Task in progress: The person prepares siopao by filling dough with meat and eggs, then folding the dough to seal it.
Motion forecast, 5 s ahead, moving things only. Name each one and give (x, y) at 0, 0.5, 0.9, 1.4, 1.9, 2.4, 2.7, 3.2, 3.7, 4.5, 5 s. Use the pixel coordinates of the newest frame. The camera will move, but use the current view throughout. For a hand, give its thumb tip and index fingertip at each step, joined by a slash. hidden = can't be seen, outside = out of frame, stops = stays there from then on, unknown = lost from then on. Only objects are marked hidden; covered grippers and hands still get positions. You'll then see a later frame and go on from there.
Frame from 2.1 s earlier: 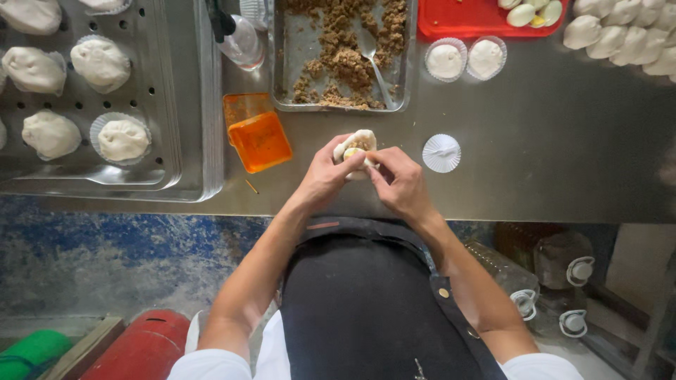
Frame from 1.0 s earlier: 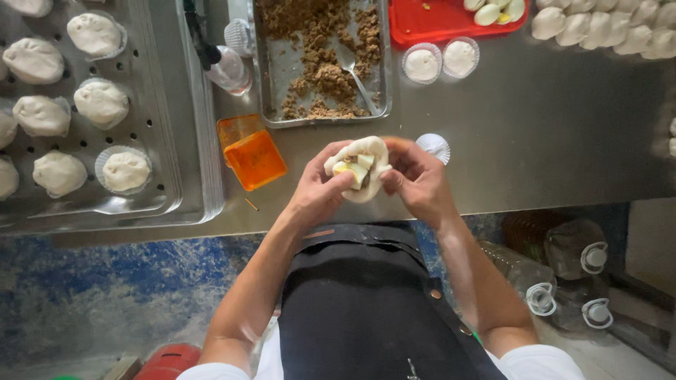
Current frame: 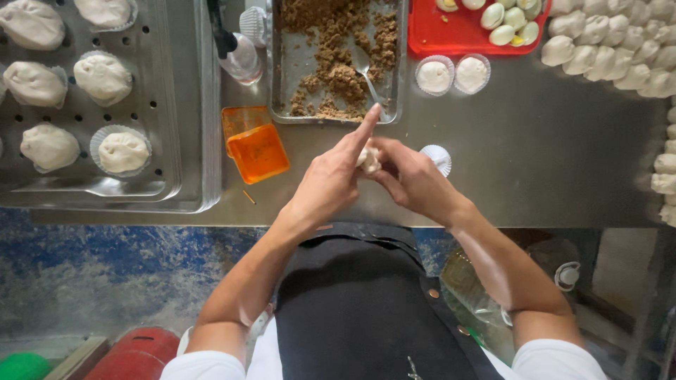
white dough bun: (368, 160) (359, 141) (358, 146) (361, 147) (354, 164) (362, 147) (364, 154) (373, 162) (382, 184) (429, 176) (519, 80)
white paper liner: (436, 159) (436, 159) (436, 159) (436, 159) (436, 159) (436, 159) (436, 159) (436, 159) (436, 159) (416, 171) (518, 82)
left hand: (358, 174)/(373, 105) (346, 148)/(339, 108) (353, 151)/(360, 124) (341, 148)/(355, 124) (357, 186)/(360, 140) (347, 159)/(359, 121) (353, 156)/(373, 132) (370, 157)/(379, 128) (376, 141)/(397, 169) (407, 151)/(415, 158) (426, 178)/(423, 164)
right hand: (372, 174)/(374, 151) (371, 152)/(376, 146) (362, 161)/(368, 141) (373, 152)/(376, 142) (374, 172)/(378, 143) (384, 156)/(391, 138) (382, 160)/(387, 143) (380, 176)/(384, 167) (392, 192)/(393, 171) (430, 181)/(442, 164) (509, 86)/(548, 70)

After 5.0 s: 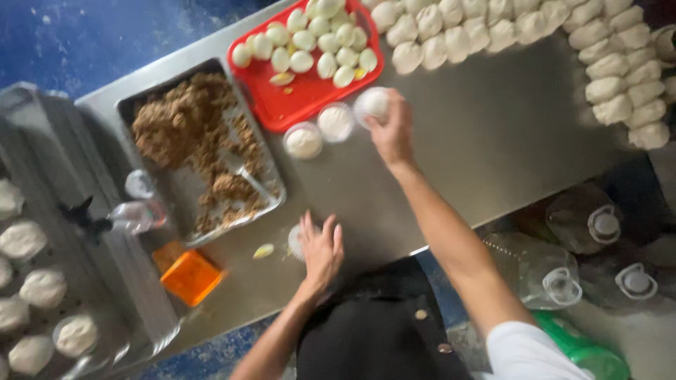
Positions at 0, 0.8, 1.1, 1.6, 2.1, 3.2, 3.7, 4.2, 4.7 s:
white dough bun: (373, 106) (338, 105) stops
white dough bun: (612, 110) (595, 127) (425, 204) (221, 289) (166, 340) (183, 253) (142, 217) (142, 238) (195, 290)
metal spoon: (249, 178) (249, 178) (249, 178) (249, 178) (249, 178) (233, 202) (217, 201) (249, 181) (266, 183)
white paper liner: (371, 109) (338, 107) stops
white paper liner: (300, 242) (321, 224) stops
boiled egg slice: (263, 251) (263, 251) (263, 251) (263, 251) (263, 251) (263, 251) (263, 251) (263, 251) (250, 255)
left hand: (338, 232)/(332, 219) (358, 220)/(353, 205) (371, 169)/(401, 161) (178, 236)/(233, 181) (156, 366)/(189, 319) (178, 251)/(182, 241) (121, 222)/(133, 206) (131, 240)/(132, 224) (191, 289)/(192, 276)
right hand: (363, 118)/(384, 90) (590, 131)/(610, 126) (441, 199)/(433, 184) (200, 289)/(202, 207) (175, 309)/(166, 304) (218, 209)/(215, 207) (194, 229)/(174, 218) (214, 202)/(211, 195) (239, 271)/(229, 265)

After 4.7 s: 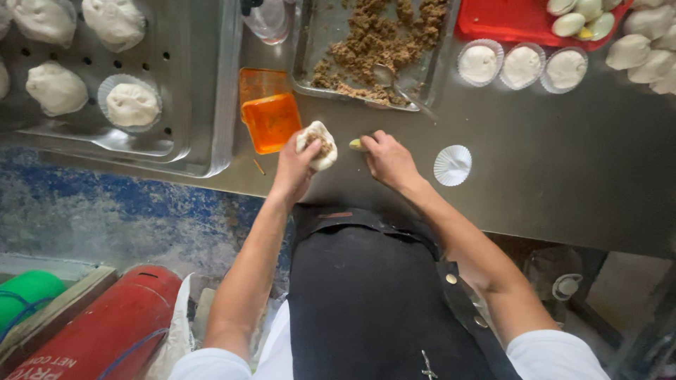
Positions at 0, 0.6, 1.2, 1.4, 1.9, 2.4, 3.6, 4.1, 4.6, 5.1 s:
white dough bun: (317, 146) (334, 164) (338, 175) (335, 175) (298, 166) (303, 145) (431, 175) (424, 173) (431, 172) (428, 184)
boiled egg slice: (357, 144) (336, 153) (340, 163) (334, 167) (301, 162) (313, 134) (419, 161) (412, 159) hidden hidden
left hand: (318, 143)/(317, 130) (337, 158)/(342, 145) (342, 176)/(350, 151) (335, 177)/(343, 153) (291, 171)/(300, 143) (284, 130)/(309, 112) (435, 178)/(445, 154) (436, 175)/(438, 152) (427, 184)/(445, 149) (421, 194)/(412, 120)
right hand: (369, 156)/(364, 143) (347, 172)/(343, 161) (354, 174)/(352, 165) (356, 156)/(354, 144) (308, 3)/outside (305, 128)/(301, 112) (452, 182)/(459, 169) (443, 175)/(445, 156) (438, 187)/(441, 174) (441, 197)/(444, 188)

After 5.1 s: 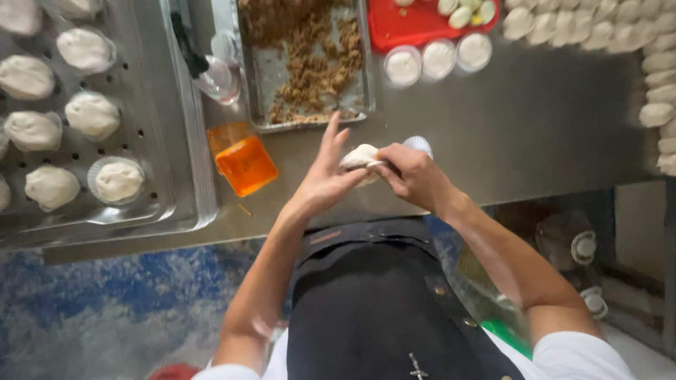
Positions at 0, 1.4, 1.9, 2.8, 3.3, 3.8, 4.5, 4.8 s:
white dough bun: (362, 161) (480, 207) (430, 222) (360, 164) (429, 143) (405, 150) (466, 83) (466, 83)
white dough bun: (656, 114) (656, 114) (656, 114) (656, 114) (656, 114) (656, 114) (617, 121) (602, 124)
white paper liner: (418, 147) (418, 147) (418, 147) (418, 147) (418, 147) (408, 152) (468, 83) (468, 83)
left hand: (361, 172)/(333, 118) (591, 260)/(558, 217) (481, 242)/(479, 213) (349, 145)/(368, 150) (391, 158)/(388, 153) (403, 127)/(418, 128) (570, 176)/(571, 175) (556, 170)/(549, 178)
right hand: (375, 168)/(374, 159) (562, 237)/(575, 223) (483, 245)/(480, 234) (395, 188)/(406, 149) (437, 155)/(455, 135) (436, 145)/(439, 126) (663, 91)/outside (670, 95)/outside

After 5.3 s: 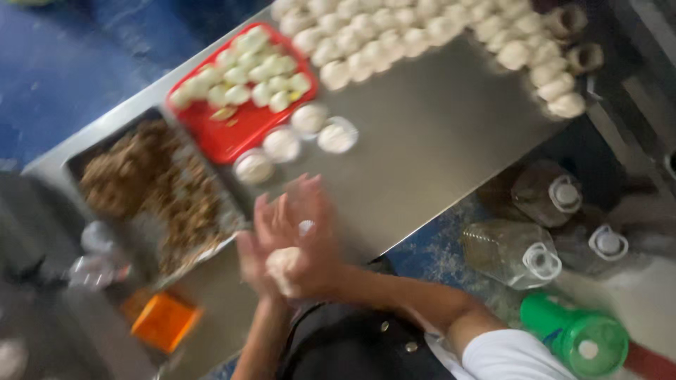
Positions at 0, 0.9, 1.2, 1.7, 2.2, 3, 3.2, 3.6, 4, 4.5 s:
white dough bun: (283, 268) (281, 316) (266, 291) (264, 256) (259, 236) (218, 267) (239, 274) (251, 248) (240, 267) (259, 254)
metal spoon: (210, 230) (191, 241) (182, 205) (207, 244) (187, 245) (189, 231) (194, 234) (198, 249) (216, 238) (200, 255)
left hand: (236, 235)/(265, 195) (166, 374)/(171, 366) (157, 335)/(159, 321) (168, 284)/(176, 273) (155, 269)/(164, 253) (119, 288)/(124, 276) (151, 290)/(156, 281) (155, 277)/(161, 264) (146, 286)/(155, 276) (151, 284)/(162, 271)
right hand: (271, 264)/(301, 213) (176, 258)/(179, 249) (179, 227)/(172, 222) (191, 251)/(190, 246) (178, 258)/(163, 251) (178, 245)/(177, 238) (184, 243)/(183, 239) (184, 255)/(176, 252) (200, 241)/(197, 239) (184, 267)/(176, 262)

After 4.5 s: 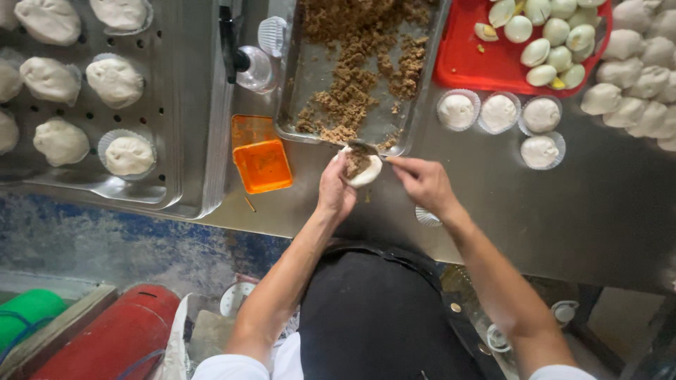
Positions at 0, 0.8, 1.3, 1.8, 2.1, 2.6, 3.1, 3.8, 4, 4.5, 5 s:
white dough bun: (360, 166) (368, 151) (368, 161) (346, 184) (359, 201) (374, 214) (386, 228) (394, 266) (388, 278) (361, 238) (358, 252)
metal spoon: (376, 153) (402, 136) (403, 129) stops
peeled boiled egg: hidden hidden hidden (408, 203) (395, 205) (394, 206) (401, 236) (394, 258) (387, 263) (361, 233) hidden
left hand: (340, 152)/(355, 147) (371, 144)/(366, 131) (369, 153)/(364, 142) (350, 177)/(345, 166) (366, 196)/(364, 185) (383, 213)/(382, 202) (390, 221)/(397, 210) (401, 268)/(404, 235) (392, 277)/(401, 241) (359, 252)/(365, 213) (363, 255)/(375, 227)
right hand: (396, 171)/(390, 158) (438, 144)/(441, 130) (513, 31)/(530, 8) (404, 207)/(407, 192) (397, 210)/(404, 193) (397, 209)/(401, 200) (402, 244)/(409, 233) (422, 290)/(420, 275) (404, 284)/(411, 279) (383, 255)/(389, 248) (378, 266)/(386, 262)

